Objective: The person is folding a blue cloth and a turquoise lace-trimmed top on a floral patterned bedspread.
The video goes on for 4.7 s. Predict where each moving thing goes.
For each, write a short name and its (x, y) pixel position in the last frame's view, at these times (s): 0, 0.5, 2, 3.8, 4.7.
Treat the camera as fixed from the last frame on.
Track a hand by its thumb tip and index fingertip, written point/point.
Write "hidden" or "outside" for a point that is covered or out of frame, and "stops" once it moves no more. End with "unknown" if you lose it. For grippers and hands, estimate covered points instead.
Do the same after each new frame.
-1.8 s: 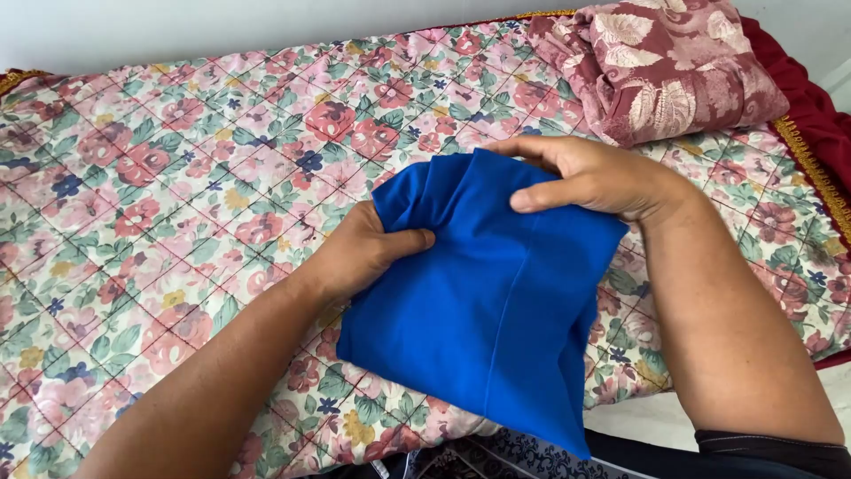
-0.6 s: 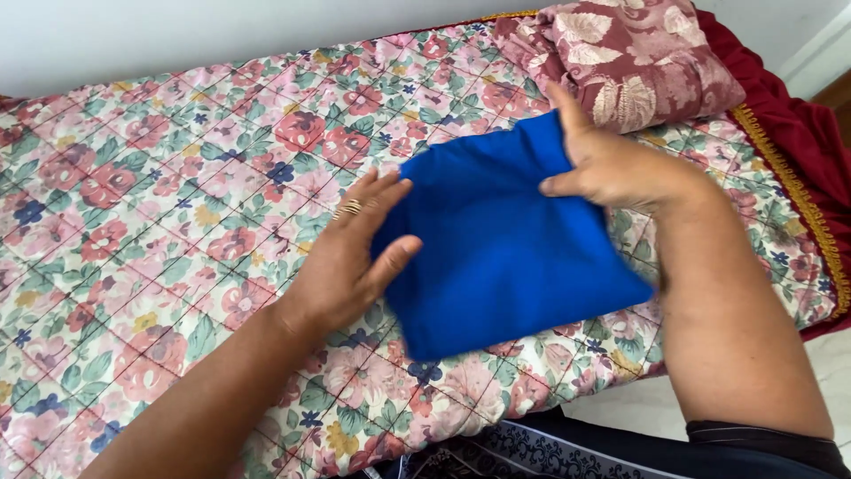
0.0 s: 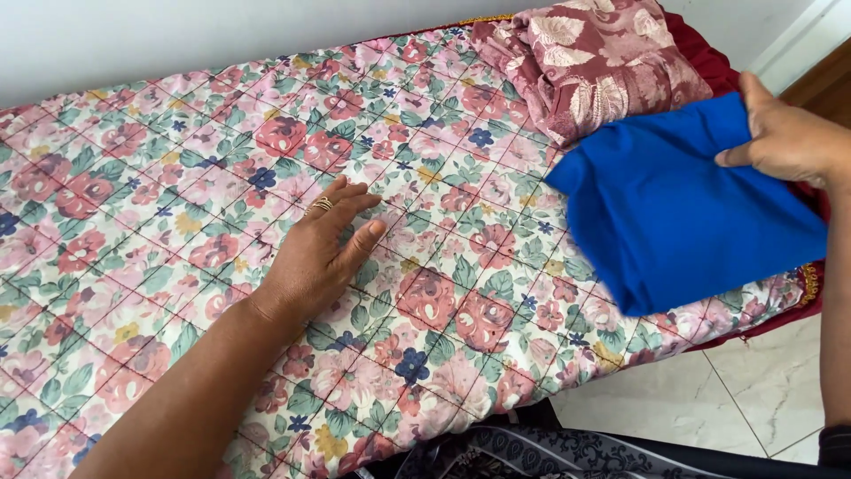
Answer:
folded blue cloth: (691, 206) (719, 195) (669, 191) stops
left hand: (380, 225)/(381, 200) (382, 224)/(383, 203) (379, 243)/(358, 185) outside unknown
right hand: (714, 160)/(724, 96) (622, 151)/(645, 94) (588, 117)/(645, 55) (337, 275)/(312, 220) (340, 271)/(322, 222)

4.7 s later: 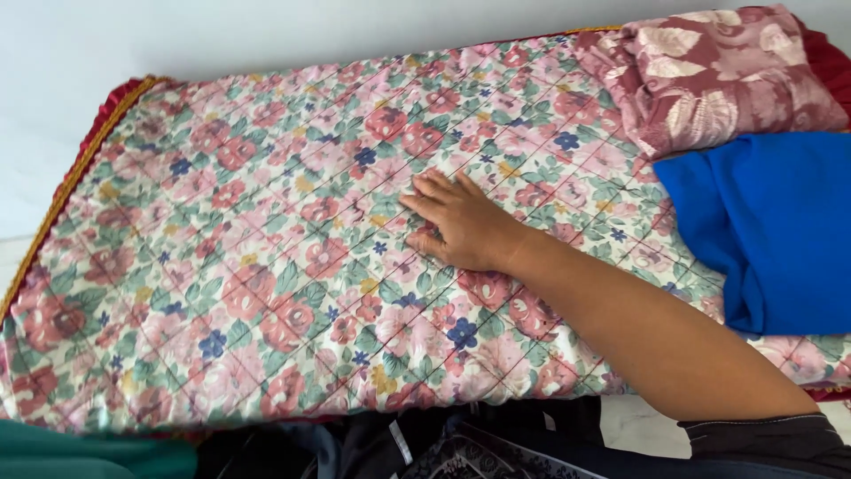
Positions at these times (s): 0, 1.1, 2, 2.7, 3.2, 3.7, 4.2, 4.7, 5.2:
turquoise lace-trimmed top: hidden (429, 231) (438, 191) (447, 183) (442, 171) (431, 143) (431, 140) (430, 153) (433, 156)
right hand: (408, 240)/(400, 198) (507, 123)/(497, 113) (510, 128)/(516, 107) (524, 136)/(530, 114) (527, 139)/(526, 111) (526, 149)/(563, 97) (452, 188)/(450, 158) (449, 193)/(432, 182) (471, 184)/(472, 179)

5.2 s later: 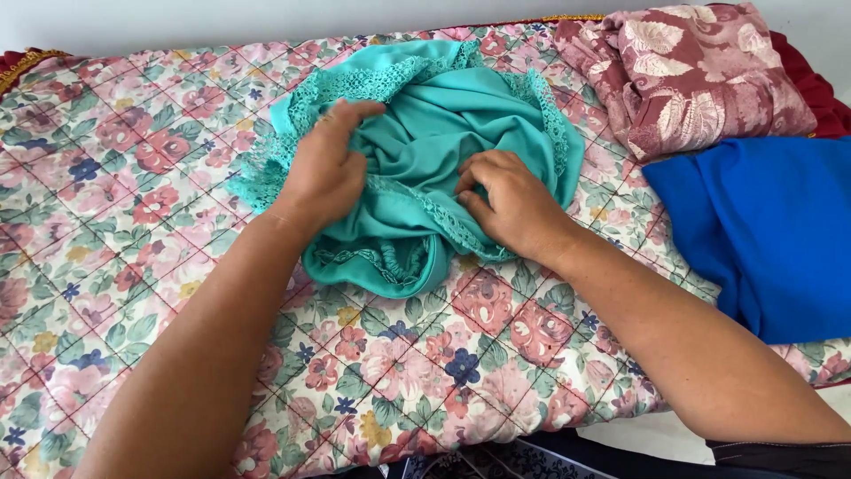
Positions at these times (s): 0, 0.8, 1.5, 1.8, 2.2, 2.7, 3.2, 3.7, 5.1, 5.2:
turquoise lace-trimmed top: (419, 162) (420, 171) (416, 173) (418, 180) (420, 183) (421, 186) (429, 192) (435, 196) (447, 182) (460, 176)
left hand: (343, 161)/(379, 108) (418, 173)/(402, 121) (343, 140)/(365, 126) (352, 143)/(355, 132) (377, 151)/(380, 142) (366, 116)/(363, 99) (424, 150)/(414, 134) (461, 188)/(438, 124) (447, 191)/(405, 95) (451, 198)/(409, 97)
right hand: (461, 194)/(461, 188) (485, 158)/(488, 126) (464, 180)/(462, 181) (462, 188)/(455, 139) (456, 193)/(454, 143) (491, 147)/(485, 157) (496, 154)/(496, 103) (483, 149)/(494, 134) (521, 115)/(528, 115) (546, 92)/(554, 99)

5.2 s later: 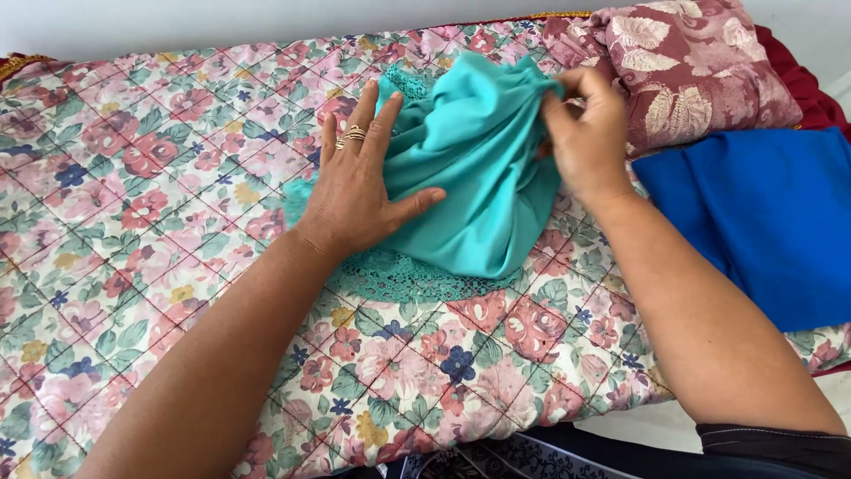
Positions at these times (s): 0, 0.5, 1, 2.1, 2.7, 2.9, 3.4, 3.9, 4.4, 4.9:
turquoise lace-trimmed top: (452, 173) (473, 146) (411, 139) (453, 236) (450, 193) (422, 174) (411, 189) (421, 183) (453, 128) (460, 115)
left hand: (443, 195)/(399, 95) (379, 147)/(381, 121) (300, 98)/(350, 103) (418, 170)/(431, 127) (259, 120)/(264, 76) (185, 115)/(179, 73) (283, 156)/(265, 104) (333, 133)/(294, 100) (350, 149)/(314, 108) (355, 155)/(317, 112)
right hand: (536, 88)/(544, 95) (641, 53)/(632, 59) (538, 100)/(540, 74) (501, 151)/(524, 73) (579, 120)/(594, 81) (614, 104)/(644, 54) (471, 180)/(466, 136) (466, 189)/(454, 139) (531, 104)/(528, 98) (543, 143)/(502, 102)

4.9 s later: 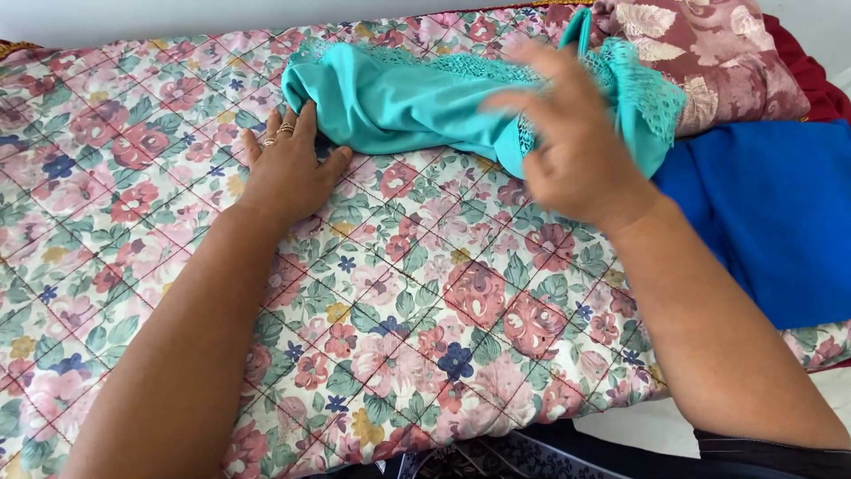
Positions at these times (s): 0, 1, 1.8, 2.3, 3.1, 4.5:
turquoise lace-trimmed top: (459, 106) (481, 101) (423, 137) (370, 170) (375, 193) (383, 208)
left hand: (351, 147)/(311, 102) (330, 124)/(321, 89) (276, 126)/(241, 99) (95, 82)/(71, 58) (170, 90)/(164, 80) (233, 135)/(207, 147)
right hand: (544, 136)/(503, 93) (622, 42)/(593, 58) (475, 179)/(476, 143) (421, 251)/(393, 238) (400, 349)/(374, 349) (563, 112)/(567, 79)

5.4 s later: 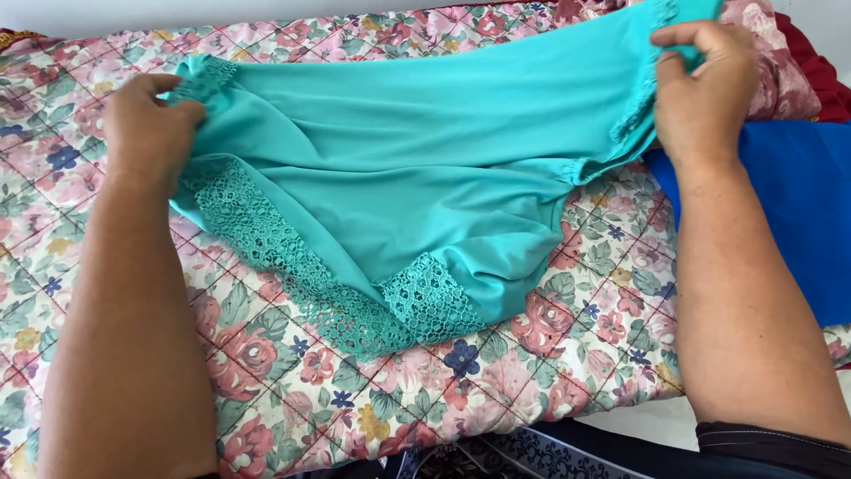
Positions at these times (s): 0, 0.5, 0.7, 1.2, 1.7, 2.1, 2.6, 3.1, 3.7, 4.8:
turquoise lace-trimmed top: (406, 180) (427, 178) (429, 178) (407, 177) (419, 174) (407, 168) (371, 157) (371, 159) (373, 158) (390, 200)
left hand: (196, 116)/(181, 89) (259, 113)/(273, 60) (258, 106)/(260, 79) (135, 88)/(109, 83) (169, 88)/(137, 82) (166, 112)/(161, 107) (188, 112)/(114, 78) (198, 120)/(141, 86) (199, 120)/(153, 91) (183, 122)/(156, 83)
right hand: (671, 54)/(656, 38) (698, 67)/(683, 42) (696, 70)/(679, 44) (712, 62)/(700, 32) (707, 67)/(708, 35) (688, 69)/(674, 41) (562, 107)/(567, 54) (573, 137)/(563, 132) (415, 293)/(391, 261) (489, 400)/(463, 411)

